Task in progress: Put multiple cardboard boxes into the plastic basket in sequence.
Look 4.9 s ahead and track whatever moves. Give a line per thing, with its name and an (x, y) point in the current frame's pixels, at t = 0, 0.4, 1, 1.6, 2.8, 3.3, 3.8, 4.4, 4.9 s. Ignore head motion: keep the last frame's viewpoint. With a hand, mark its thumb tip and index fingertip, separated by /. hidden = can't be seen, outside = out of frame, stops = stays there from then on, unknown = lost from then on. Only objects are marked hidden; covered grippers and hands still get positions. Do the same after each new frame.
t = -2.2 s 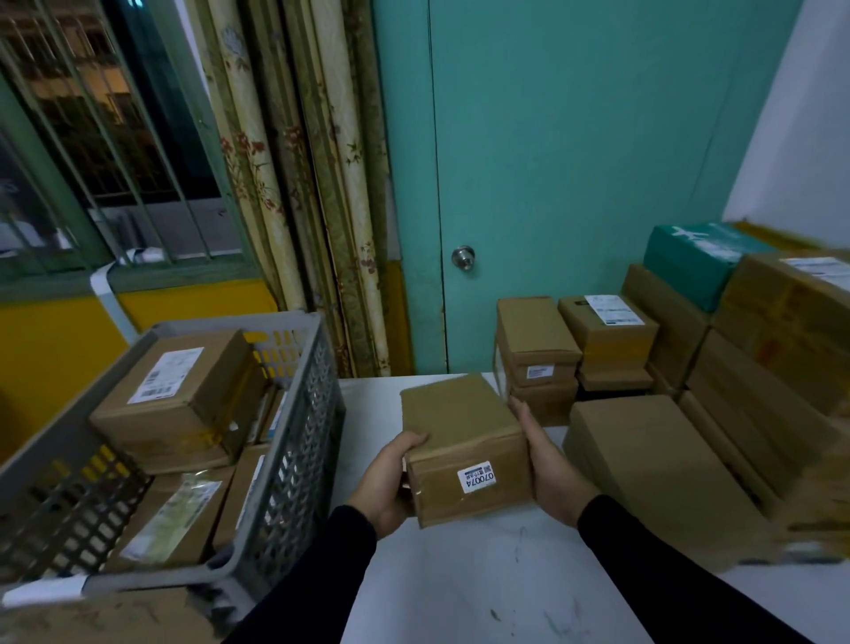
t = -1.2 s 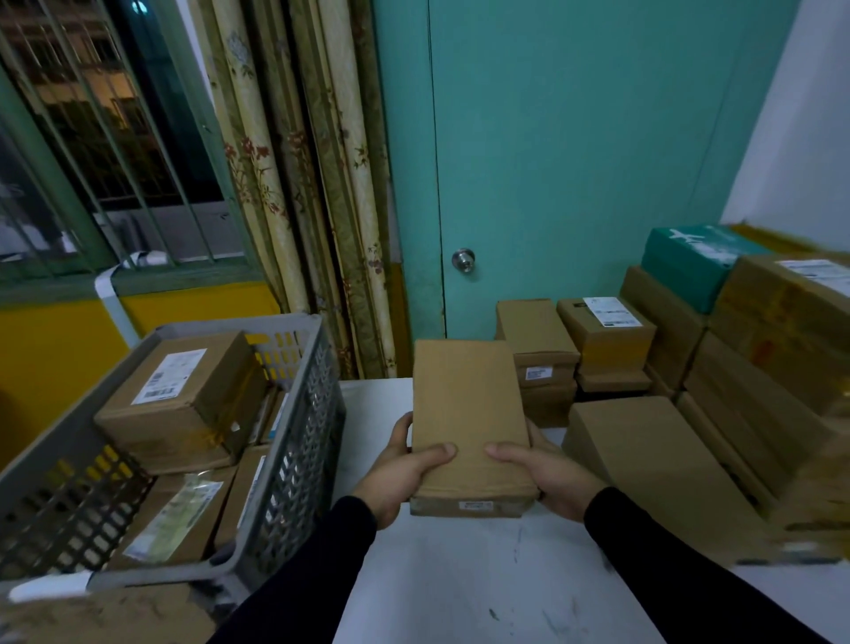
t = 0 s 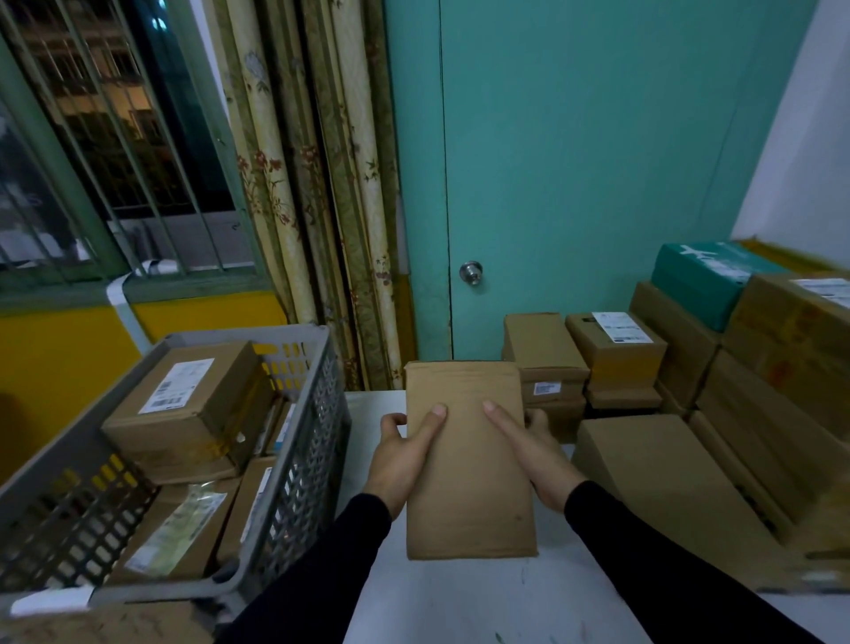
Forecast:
small cardboard box with white and blue label: (469, 459) (463, 464) (462, 453) (462, 449) (462, 412) (464, 420) (463, 442) (462, 450) (460, 427)
left hand: (439, 403)/(411, 412) (442, 408)/(432, 413) (452, 422)/(424, 404) (451, 429)/(426, 401) (452, 442)/(412, 389) (455, 442)/(415, 398) (436, 400)/(407, 412) (435, 413)/(402, 411) (494, 443)/(423, 406)
right hand: (483, 402)/(510, 403) (484, 417)/(484, 410) (473, 432)/(493, 401) (474, 433)/(494, 401) (476, 437)/(489, 397) (477, 447)/(494, 403) (484, 398)/(471, 407) (471, 416)/(493, 419) (500, 378)/(504, 395)

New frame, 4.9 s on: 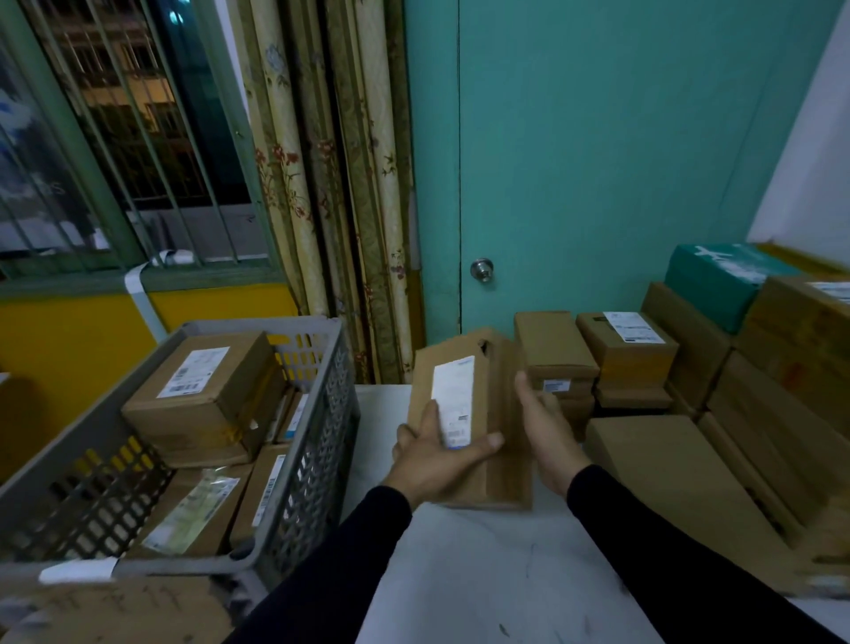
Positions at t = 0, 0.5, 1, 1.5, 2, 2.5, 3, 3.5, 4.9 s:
small cardboard box with white and blue label: (470, 418) (471, 408) (473, 404) (474, 437) (472, 443) (470, 448) (472, 464) (471, 405) (472, 445)
left hand: (505, 434)/(434, 397) (489, 428)/(462, 401) (482, 434)/(454, 397) (472, 384)/(438, 383) (472, 389)/(449, 389) (439, 369)/(459, 384) (431, 382)/(450, 405) (477, 411)/(448, 377) (472, 375)/(467, 369)
right hand: (511, 371)/(515, 389) (473, 418)/(468, 405) (472, 426)/(471, 397) (479, 381)/(485, 370) (475, 388)/(470, 382) (540, 365)/(495, 382) (508, 378)/(482, 396) (474, 407)/(475, 389) (476, 376)/(466, 367)

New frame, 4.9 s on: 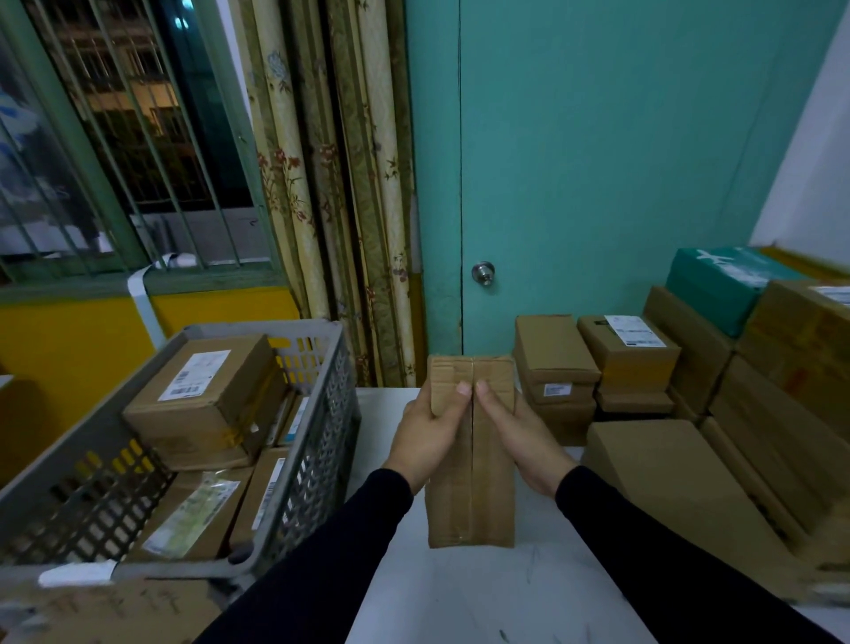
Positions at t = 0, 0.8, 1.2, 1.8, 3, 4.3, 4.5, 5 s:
small cardboard box with white and blue label: (471, 451) (456, 423) (469, 374) (387, 339) (272, 373) (293, 414) (292, 410) (291, 405)
left hand: (471, 381)/(467, 375) (470, 461)/(477, 387) (433, 370)/(404, 374) (361, 343)/(350, 341) (229, 373)/(240, 386) (268, 415)/(243, 457) (265, 403)/(235, 454) (269, 418)/(260, 410)
right hand: (476, 381)/(465, 373) (484, 391)/(484, 403) (507, 366)/(530, 372) (440, 323)/(441, 327) (290, 365)/(294, 356) (284, 392)/(301, 387) (286, 392)/(299, 383) (287, 384)/(304, 368)

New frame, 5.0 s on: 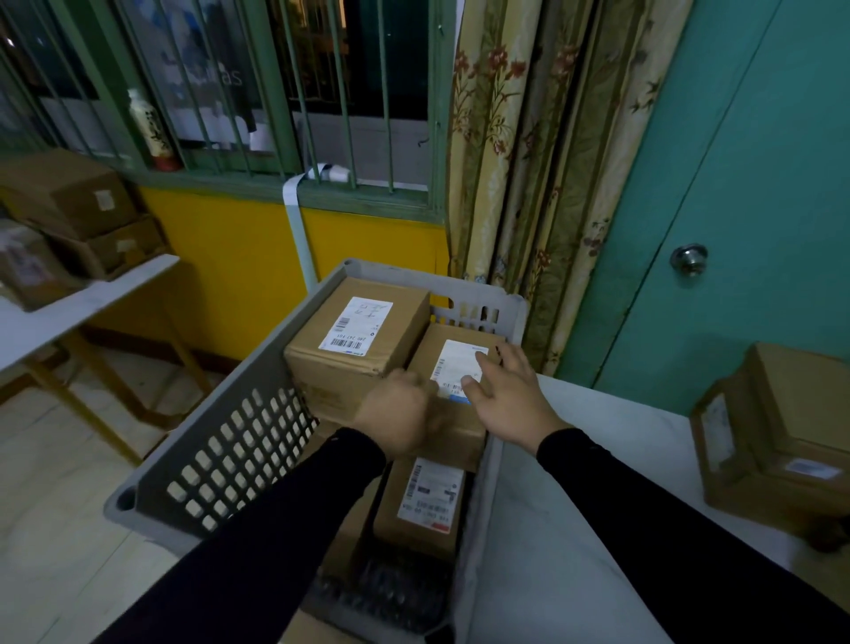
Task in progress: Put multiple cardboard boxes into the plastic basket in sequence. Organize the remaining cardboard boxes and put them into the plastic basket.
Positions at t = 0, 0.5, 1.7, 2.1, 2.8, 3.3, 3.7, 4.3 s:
small cardboard box with white and blue label: (453, 389) (451, 384) (437, 382) stops
large cardboard box with torn white label: (826, 584) (826, 584) (826, 584) (826, 584) (794, 615) (736, 589) (663, 529) (626, 519)
left hand: (438, 409)/(423, 390) (445, 423)/(453, 390) (769, 427)/(717, 394) outside outside outside/(842, 617) (845, 604)/(772, 559) (777, 627)/(684, 537)
right hand: (466, 374)/(480, 352) (456, 382)/(487, 354) outside outside outside outside outside (804, 634)/(813, 579)

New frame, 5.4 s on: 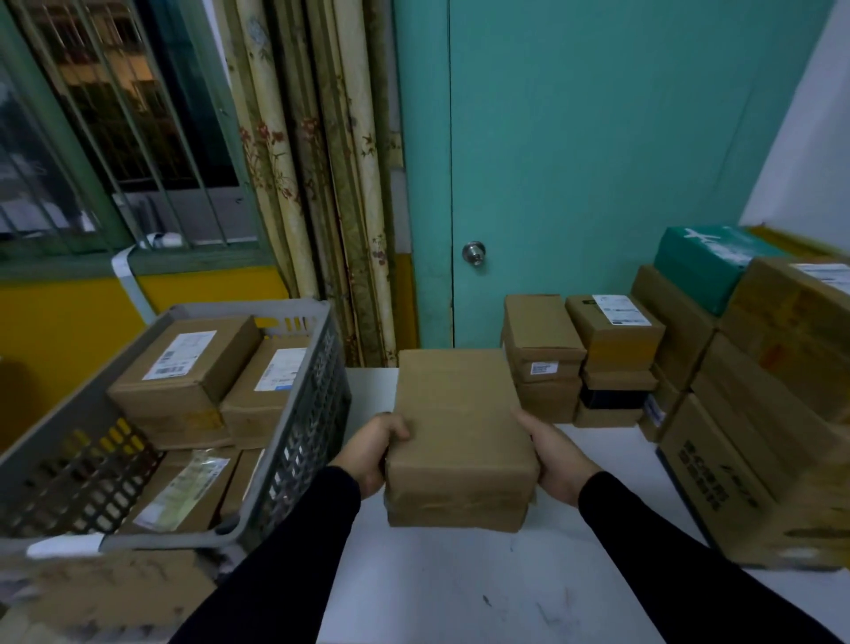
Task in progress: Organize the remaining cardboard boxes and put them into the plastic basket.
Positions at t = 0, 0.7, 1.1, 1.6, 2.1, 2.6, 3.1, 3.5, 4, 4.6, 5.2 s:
large cardboard box with torn white label: (460, 436) (455, 406) (460, 402) (458, 427) (455, 432) (448, 434) (447, 416) (450, 413) (448, 411) (445, 398) (445, 387)
left hand: (410, 439)/(422, 428) (433, 424)/(408, 396) (433, 407)/(400, 395) (418, 363)/(403, 369) (424, 374)/(415, 374) (419, 361)/(415, 371) (425, 384)/(401, 379) (423, 388)/(403, 378) (401, 357)/(409, 373) (401, 419)/(406, 387) (418, 405)/(399, 375)
right hand: (505, 402)/(493, 409) (474, 420)/(491, 394) (483, 407)/(504, 391) (483, 370)/(500, 361) (476, 371)/(484, 360) (487, 356)/(489, 358) (467, 388)/(474, 376) (468, 391)/(477, 376) (473, 395)/(484, 374) (471, 398)/(475, 377) (468, 414)/(477, 379)

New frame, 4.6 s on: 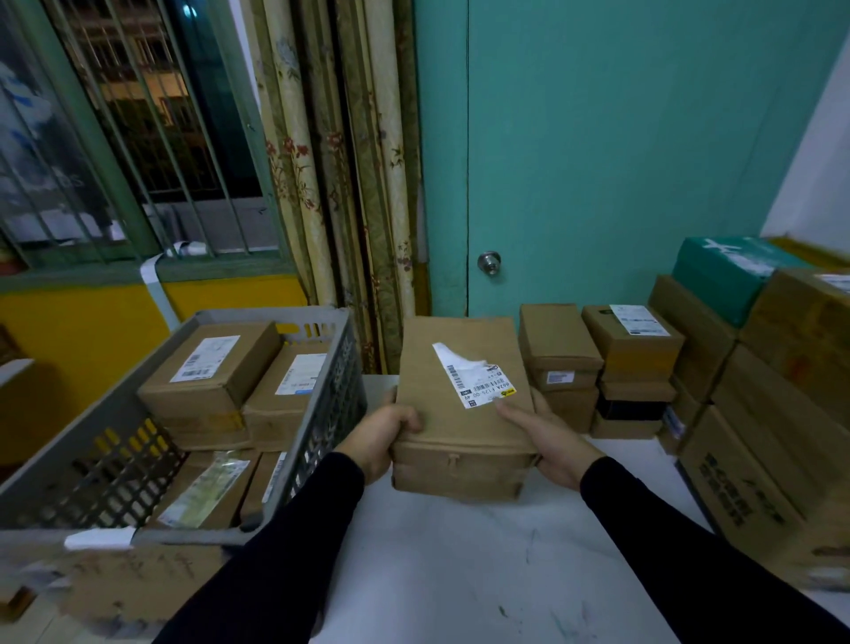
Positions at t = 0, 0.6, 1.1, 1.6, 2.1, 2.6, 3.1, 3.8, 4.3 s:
large cardboard box with torn white label: (464, 405) (463, 394) (468, 415) (464, 439) (463, 439) (442, 426) (459, 435) (474, 413) (470, 414)
left hand: (422, 424)/(426, 393) (438, 410)/(419, 381) (430, 380)/(401, 383) (438, 377)/(403, 377) (440, 381)/(426, 380) (386, 351)/(398, 370) (427, 375)/(401, 374) (459, 391)/(432, 367) (453, 393)/(431, 367)
right hand: (490, 404)/(494, 385) (487, 421)/(496, 387) (509, 379)/(515, 375) (491, 387)/(495, 371) (486, 397)/(489, 376) (506, 373)/(507, 370) (500, 377)/(486, 397) (489, 390)/(495, 375) (486, 391)/(494, 377)

